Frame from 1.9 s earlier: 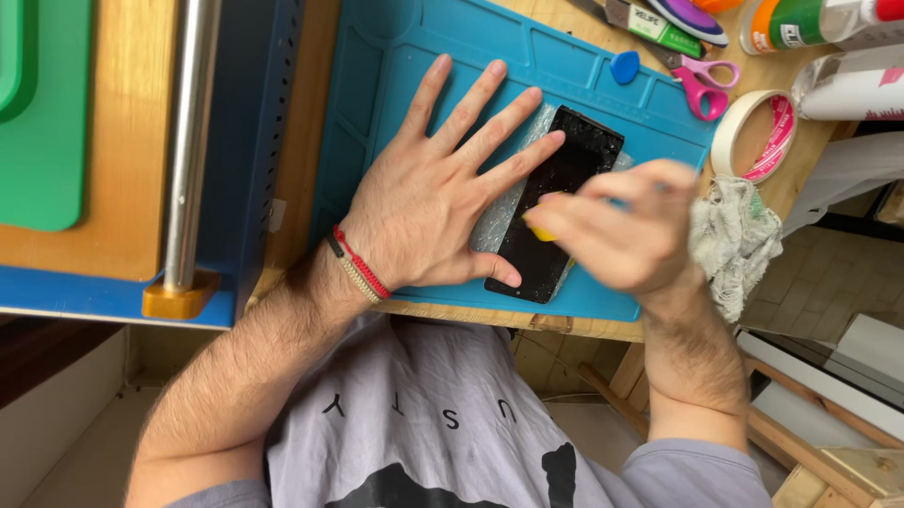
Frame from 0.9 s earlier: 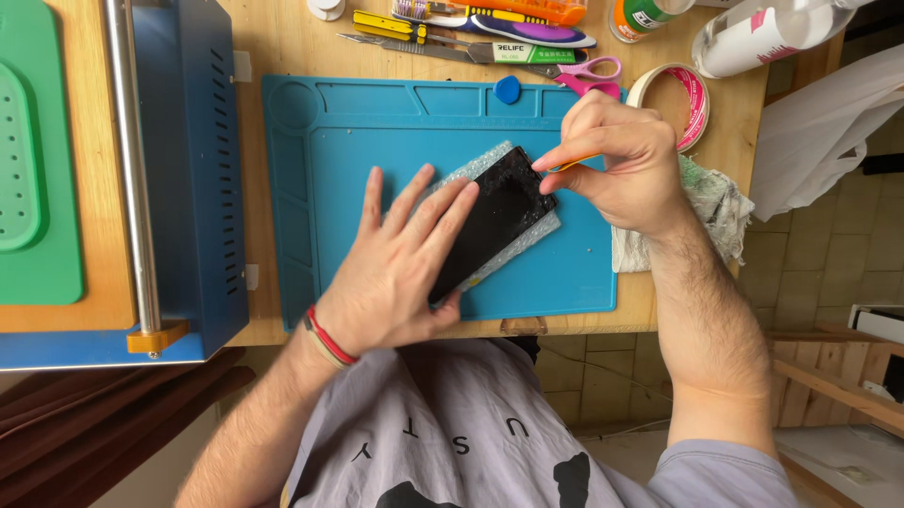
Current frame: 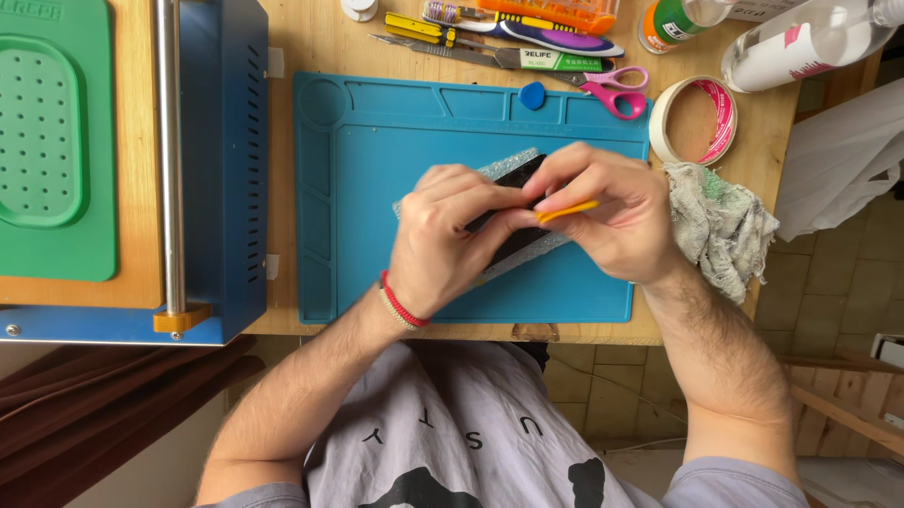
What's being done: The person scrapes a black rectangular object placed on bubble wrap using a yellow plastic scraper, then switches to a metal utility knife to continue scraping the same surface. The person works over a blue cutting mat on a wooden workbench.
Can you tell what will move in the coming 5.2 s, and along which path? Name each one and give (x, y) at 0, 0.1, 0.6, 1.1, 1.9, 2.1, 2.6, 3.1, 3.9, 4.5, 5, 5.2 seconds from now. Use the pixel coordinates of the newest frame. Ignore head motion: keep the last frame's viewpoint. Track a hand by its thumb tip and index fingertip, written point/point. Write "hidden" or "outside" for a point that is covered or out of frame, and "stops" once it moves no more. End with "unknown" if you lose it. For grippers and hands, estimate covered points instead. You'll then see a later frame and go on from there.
black phone screen panel: (492, 219) (489, 226) (483, 226) (472, 232) (466, 233) (460, 232) (465, 231) (459, 233) stops
yellow plastic scraper: (568, 212) (570, 203) (510, 206) (481, 209) (472, 214) (463, 221) (456, 233) (450, 239) (448, 240) (459, 225) (488, 209) (500, 189)
left hand: (537, 212)/(527, 203) (502, 199)/(469, 194) (480, 281)/(444, 199) (470, 279)/(440, 203) (466, 279)/(437, 204) (459, 280)/(428, 207) (455, 280)/(425, 215) (454, 278)/(422, 217) (454, 278)/(420, 218) (453, 279)/(419, 217) (453, 283)/(421, 214) (452, 280)/(428, 204)
right hand: (527, 222)/(536, 209) (534, 212)/(541, 206) (502, 188)/(498, 198) (495, 174)/(477, 200) (488, 183)/(469, 199) (481, 183)/(463, 203) (457, 198)/(455, 215) (441, 205)/(452, 223) (449, 212)/(448, 224) (467, 193)/(457, 210) (500, 181)/(473, 198) (501, 178)/(499, 179)

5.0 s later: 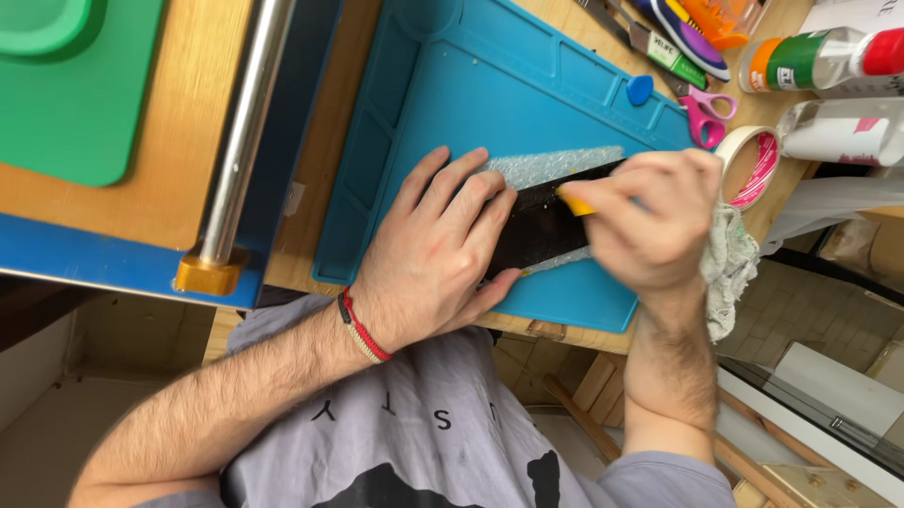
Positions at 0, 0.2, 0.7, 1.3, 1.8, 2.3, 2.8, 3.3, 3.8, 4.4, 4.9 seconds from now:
black phone screen panel: (544, 220) (545, 217) (541, 219) (544, 221) (541, 220) (543, 223) (545, 223) (545, 222) (588, 220) (606, 218) (578, 213)
yellow plastic scraper: (578, 203) (591, 184) (544, 207) (564, 201) (547, 208) (533, 217) (531, 216) (528, 228) (687, 129) (691, 118) (691, 118)
left hand: (515, 272)/(511, 188) (515, 269)/(521, 179) (524, 262)/(524, 178) (525, 263)/(526, 179) (529, 265)/(528, 176) (530, 264)/(525, 180) (530, 262)/(529, 182) (535, 265)/(530, 180) (550, 221)/(541, 191) (544, 154)/(570, 134) (546, 273)/(567, 173)
right hand: (600, 177)/(567, 186) (593, 172)/(599, 175) (569, 170)/(536, 195) (610, 177)/(565, 187) (589, 180)/(547, 190) (565, 184)/(535, 197) (565, 187)/(538, 198) (551, 201)/(529, 206) (703, 130)/(705, 119) (706, 137)/(711, 169) (674, 101)/(691, 85)

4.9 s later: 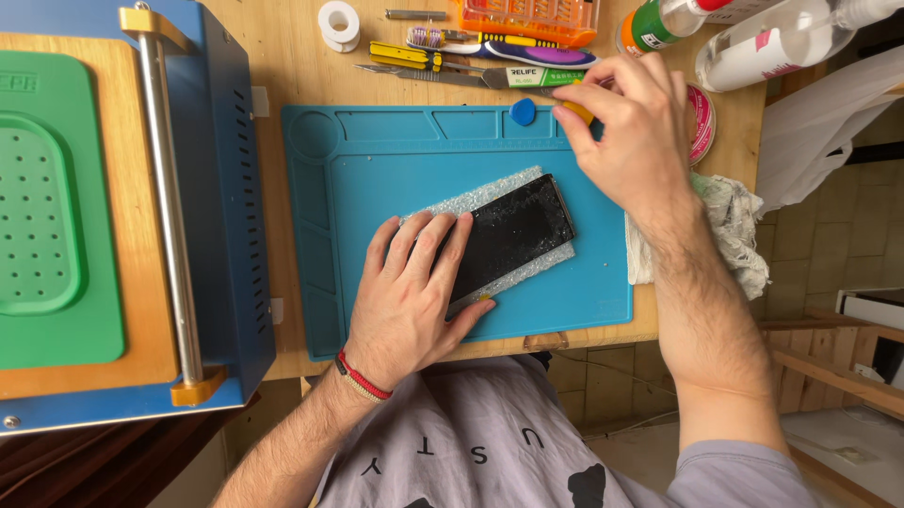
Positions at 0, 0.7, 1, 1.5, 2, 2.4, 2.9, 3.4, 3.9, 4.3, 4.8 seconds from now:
green and white metal blade tool: (537, 78) (558, 110) (568, 125) (587, 154) (572, 346) (528, 301) (519, 288) (513, 292) (504, 290) stops
left hand: (493, 299)/(466, 215) (494, 306)/(464, 214) (490, 304)/(464, 222) (478, 264)/(461, 208) (470, 325)/(479, 241) (471, 283)/(449, 225) (466, 277)/(444, 220) (464, 280)/(445, 221) (463, 278)/(444, 221) (464, 279)/(445, 222) (466, 288)/(430, 229)
right hand: (555, 109)/(560, 92) (496, 62)/(514, 68) (527, 55)/(535, 81) (629, 139)/(618, 133) (532, 328)/(537, 312) (509, 264)/(499, 265) (500, 246)/(485, 244) (494, 249)/(479, 244) (495, 256)/(476, 245) (493, 255)/(472, 244) (489, 254)/(467, 244)

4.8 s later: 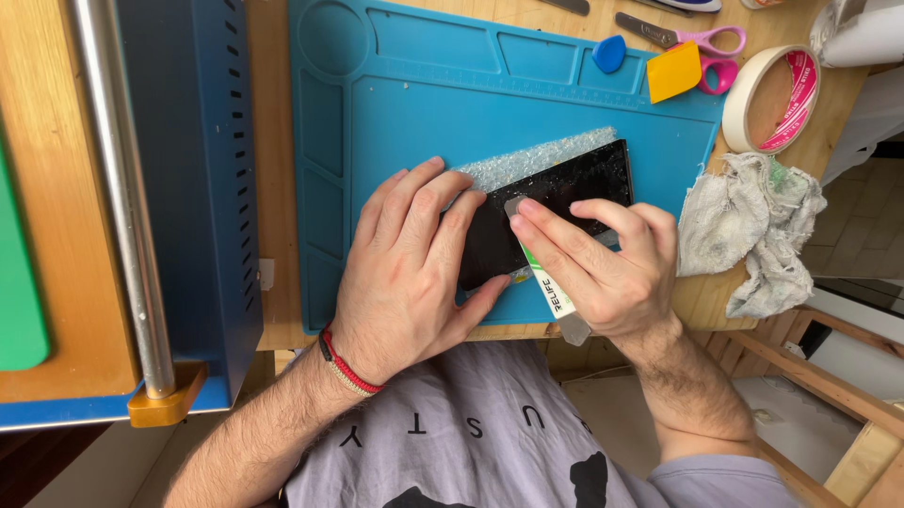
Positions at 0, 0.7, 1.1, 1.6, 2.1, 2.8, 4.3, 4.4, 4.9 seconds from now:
green and white metal blade tool: (547, 275) (548, 277) (548, 283) (544, 280) (535, 275) (534, 295) (511, 300) (503, 294) (524, 309)
left hand: (511, 272)/(477, 193) (506, 271)/(475, 189) (508, 272)/(476, 192) (510, 272)/(475, 192) (511, 271)/(474, 192) (490, 284)/(448, 200) (486, 288)/(436, 204) (483, 288)/(436, 208) (501, 270)/(462, 196)
right hand: (548, 236)/(516, 216) (544, 235)/(519, 216) (548, 245)/(517, 227) (541, 240)/(509, 222) (533, 234)/(503, 217) (528, 250)/(503, 231) (503, 252)/(477, 236) (495, 247)/(470, 230) (514, 262)/(492, 250)

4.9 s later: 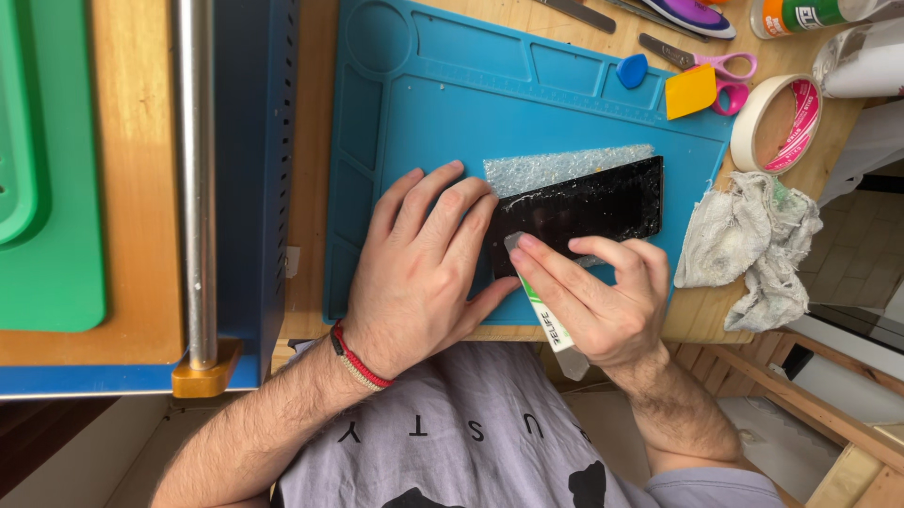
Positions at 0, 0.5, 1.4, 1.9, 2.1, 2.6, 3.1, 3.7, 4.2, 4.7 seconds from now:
black phone screen panel: (572, 219) (572, 218) (603, 213) (615, 208) (618, 205) (642, 211) (637, 213) stops
green and white metal blade tool: (545, 309) (541, 295) (603, 306) (612, 302) (712, 249) (822, 228) (710, 256) (592, 285) (587, 285) (591, 293)
left hand: (525, 270)/(492, 197) (522, 272)/(484, 195) (537, 269)/(523, 193) (562, 276)/(546, 187) (574, 282)/(547, 193) (571, 279)/(545, 189) (572, 273)/(564, 187) (559, 254)/(558, 189) (560, 266)/(553, 186) (555, 267)/(552, 187)
right hand: (538, 263)/(516, 251) (535, 252)/(510, 236) (591, 260)/(571, 247) (605, 253)/(585, 246) (692, 216)/(702, 190) (788, 194)/(796, 164) (720, 237)/(708, 222) (590, 242)/(565, 226) (586, 247)/(562, 227) (586, 246)/(566, 236)

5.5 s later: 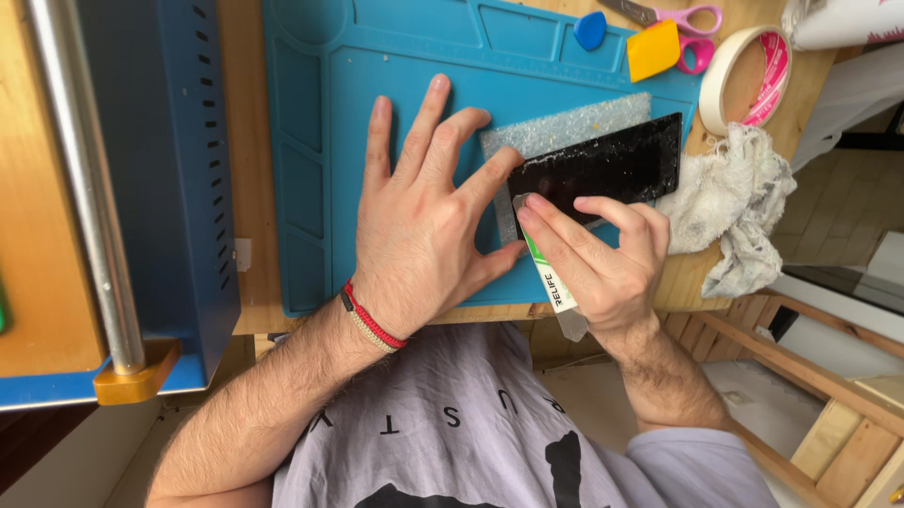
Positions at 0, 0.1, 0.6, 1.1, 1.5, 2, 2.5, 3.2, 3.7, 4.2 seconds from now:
black phone screen panel: (595, 175) (597, 173) (594, 173) (595, 175) (595, 176) (599, 194) (597, 178) (540, 173) (523, 172) (517, 171)
bubble wrap piece: (571, 165) (571, 165) (571, 165) (571, 165) (571, 165) (571, 165) (566, 176) (553, 191) (538, 188) (537, 190)
green and white metal blade tool: (549, 271) (540, 253) (547, 265) (551, 271) (544, 259) (596, 289) (704, 260) (754, 166) (644, 205) (636, 203)
left hand: (519, 238)/(510, 161) (515, 237)/(512, 158) (516, 242)/(511, 155) (519, 237)/(513, 159) (516, 239)/(513, 158) (525, 263)/(516, 175) (529, 277)/(502, 202) (582, 282)/(578, 222) (560, 261)/(596, 170) (556, 259)/(595, 171)
right hand: (548, 223)/(524, 210) (540, 202)/(516, 185) (546, 210)/(526, 197) (549, 222)/(527, 209) (547, 206)/(521, 193) (566, 237)/(559, 226) (664, 242)/(667, 211) (684, 179)/(680, 167) (583, 224)/(599, 226) (574, 225)/(600, 231)

